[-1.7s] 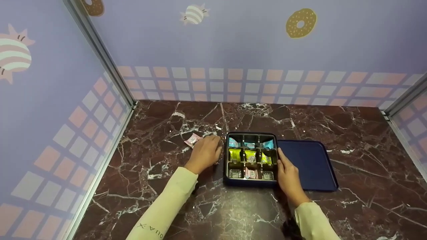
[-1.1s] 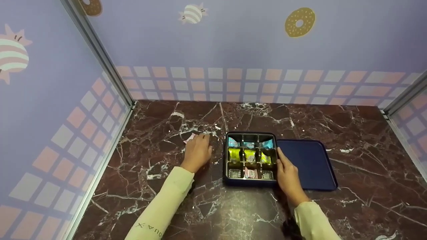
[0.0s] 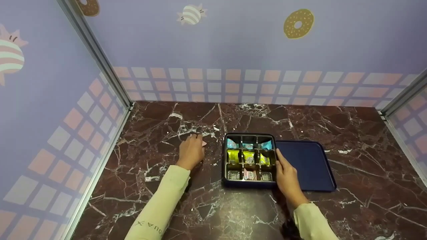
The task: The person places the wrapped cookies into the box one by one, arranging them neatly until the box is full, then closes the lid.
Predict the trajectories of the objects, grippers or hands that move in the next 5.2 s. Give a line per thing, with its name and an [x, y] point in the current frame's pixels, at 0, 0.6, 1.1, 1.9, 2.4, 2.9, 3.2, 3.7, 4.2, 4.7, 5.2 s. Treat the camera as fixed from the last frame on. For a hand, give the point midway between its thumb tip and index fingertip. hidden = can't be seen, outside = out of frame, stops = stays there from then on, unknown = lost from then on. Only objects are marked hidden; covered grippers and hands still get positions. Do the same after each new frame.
pink wrapped cookie: [203, 143] [203, 146] [204, 146] [205, 146] [209, 145] [210, 145] [211, 145] [212, 145] [214, 146] [218, 149] [223, 154]
left hand: [199, 141] [199, 141] [199, 142] [199, 141] [203, 143] [204, 143] [205, 143] [206, 144] [209, 143] [212, 146] [215, 152]

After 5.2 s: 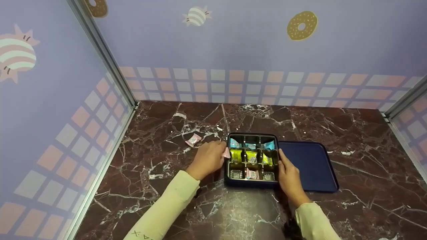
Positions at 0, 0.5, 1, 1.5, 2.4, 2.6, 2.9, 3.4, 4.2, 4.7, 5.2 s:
pink wrapped cookie: [226, 153] [233, 161] [238, 167] [238, 173] stops
pink wrapped cookie: [193, 140] [193, 140] [193, 140] [193, 140] [193, 140] [193, 140] [193, 140] [195, 139] [197, 138] [199, 139] [201, 146]
left hand: [218, 151] [225, 159] [234, 165] [235, 168] [226, 154] [222, 150] [215, 145] [205, 136] [196, 138] [197, 140] [196, 144]

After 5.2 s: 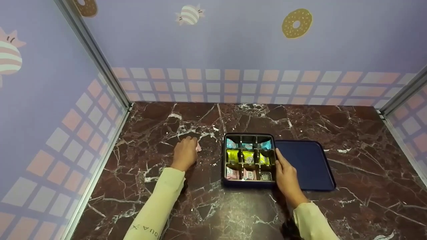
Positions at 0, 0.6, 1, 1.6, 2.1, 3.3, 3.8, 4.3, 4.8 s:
pink wrapped cookie: [197, 147] [199, 148] [206, 149] [215, 148] [224, 151] [251, 163] [262, 170] [269, 174] hidden
left hand: [192, 145] [196, 146] [201, 145] [210, 145] [219, 147] [245, 158] [258, 163] [265, 166] [267, 167]

